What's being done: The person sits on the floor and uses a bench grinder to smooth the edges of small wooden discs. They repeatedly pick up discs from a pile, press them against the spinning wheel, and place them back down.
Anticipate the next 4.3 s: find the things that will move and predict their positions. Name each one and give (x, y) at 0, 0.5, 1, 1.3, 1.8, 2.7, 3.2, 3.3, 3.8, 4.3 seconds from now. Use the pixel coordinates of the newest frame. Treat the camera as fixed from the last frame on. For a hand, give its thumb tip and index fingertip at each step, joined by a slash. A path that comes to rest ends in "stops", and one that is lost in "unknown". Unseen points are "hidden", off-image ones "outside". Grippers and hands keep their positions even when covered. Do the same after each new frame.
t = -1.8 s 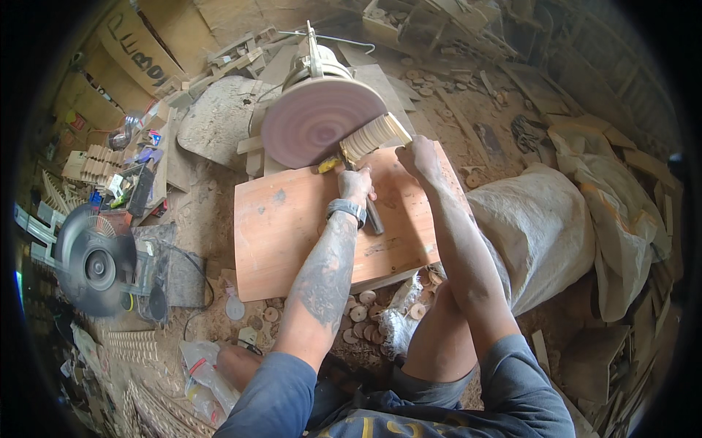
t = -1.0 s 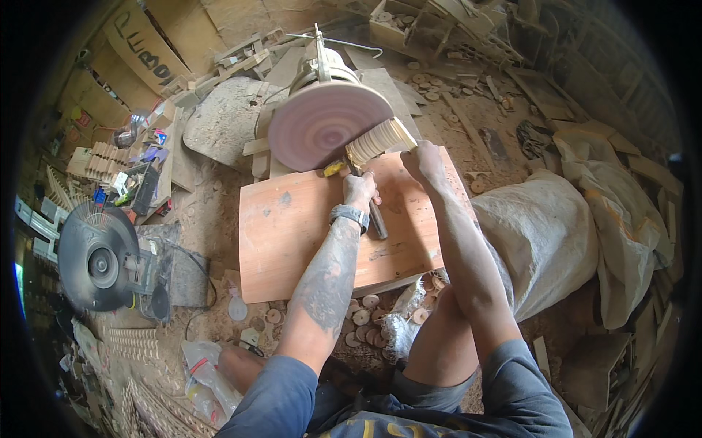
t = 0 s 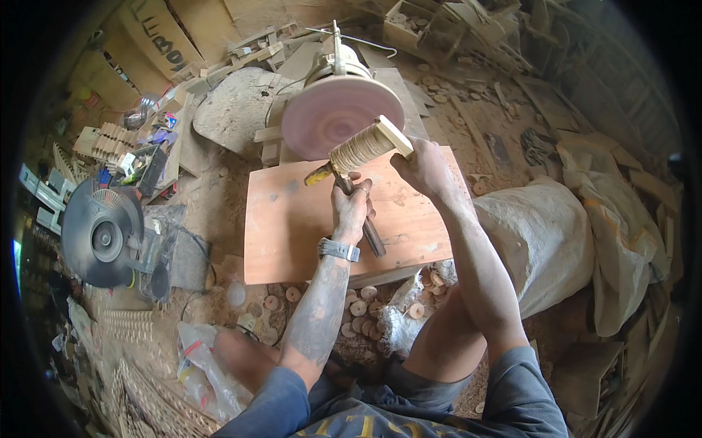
stack of wooden discs: (360, 149) (365, 165) (376, 166) (358, 193) (326, 277) (289, 289) (306, 251) (311, 243) (284, 237) (238, 229)
dark bar with yellow-handled spindle: (341, 180) (337, 198) (341, 197) (324, 215) (328, 242) (336, 298) (341, 278) (343, 275) (316, 275) (275, 251)
light wooden stick: (401, 142) (425, 157) (415, 167) (410, 184) (364, 214) (345, 231) (366, 214) (371, 214) (335, 237) (345, 223)
left hand: (366, 180)/(359, 176) (325, 180)/(349, 192) (350, 192)/(335, 161) (326, 203)/(337, 202) (286, 239)/(356, 249) (276, 254)/(325, 282) (322, 260)/(351, 281) (328, 264)/(349, 275) (323, 251)/(318, 250) (244, 224)/(278, 239)
right hand: (397, 158)/(402, 152) (393, 153)/(398, 142) (400, 157)/(396, 163) (385, 216)/(381, 177) (336, 232)/(338, 236) (327, 246)/(327, 251) (344, 226)/(342, 238) (349, 223)/(349, 236) (329, 263)/(328, 259) (322, 244)/(334, 237)

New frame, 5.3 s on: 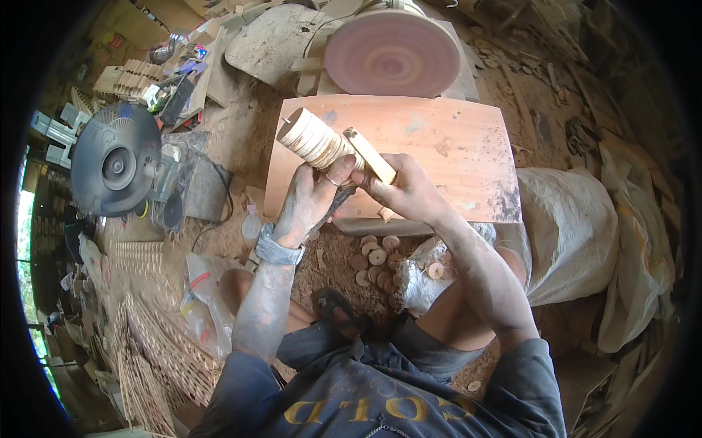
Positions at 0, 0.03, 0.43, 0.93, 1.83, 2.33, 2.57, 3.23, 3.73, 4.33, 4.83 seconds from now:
stack of wooden discs: (315, 140) (315, 140) (321, 143) (297, 136) (353, 120) (400, 93) (422, 88) (427, 84) (430, 83) stops
dark bar with yellow-handled spindle: (346, 191) (345, 191) (342, 202) (322, 178) (352, 143) (368, 126) (389, 114) (403, 107) stops
light wooden stick: (375, 160) (374, 160) (370, 177) (411, 133) (395, 121) (446, 113) (465, 107) (468, 96) stops
left hand: (353, 156)/(350, 177) (353, 157)/(350, 178) (340, 160)/(354, 183) (327, 170)/(315, 155) (348, 148)/(329, 116) (379, 130)/(372, 114) (406, 121)/(394, 110) (419, 110)/(413, 116) (422, 110)/(417, 117) stops
right hand: (360, 181)/(359, 180) (361, 184)/(359, 183) (373, 199)/(366, 193) (404, 149)/(405, 121) (396, 141)/(402, 111) (433, 119)/(439, 100) (452, 116)/(455, 112) (459, 106)/(463, 109) (458, 105)/(465, 104) (460, 110)/(467, 111) (461, 110)/(467, 111)

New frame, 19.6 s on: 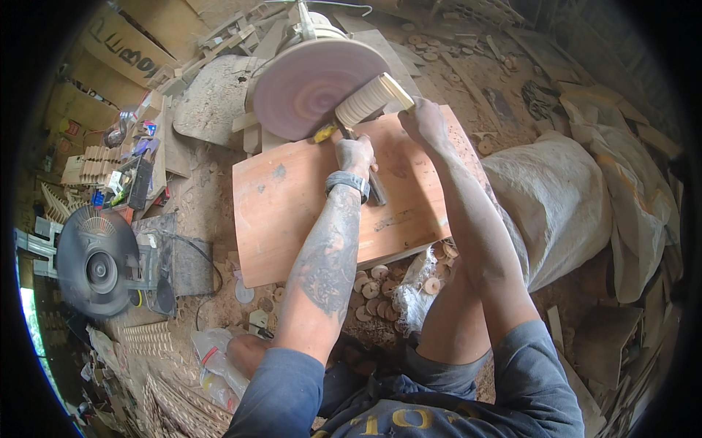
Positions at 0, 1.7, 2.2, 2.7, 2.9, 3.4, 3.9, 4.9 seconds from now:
stack of wooden discs: (363, 102) (211, 278) (173, 407) hidden hidden hidden hidden hidden
dark bar with yellow-handled spindle: (344, 134) (206, 316) (185, 432) (191, 426) (238, 365) (224, 260) (241, 253) (244, 251)
light wooden stick: (404, 97) (378, 217) (383, 216) (326, 248) (239, 329) (228, 248) (251, 245) (253, 244)
left hand: (366, 134)/(364, 142) (220, 306)/(230, 313) (186, 422)/(194, 426) (190, 414)/(203, 414) (231, 366)/(248, 361) (214, 247)/(230, 244) (219, 235)/(234, 229) (224, 231)/(239, 227)
right hand: (405, 113)/(409, 111) (354, 212)/(365, 222) (360, 209)/(378, 224) (331, 270)/(324, 256) (257, 341)/(251, 324) (428, 297)/(433, 292) (401, 304)/(402, 288) (396, 318)/(388, 303)

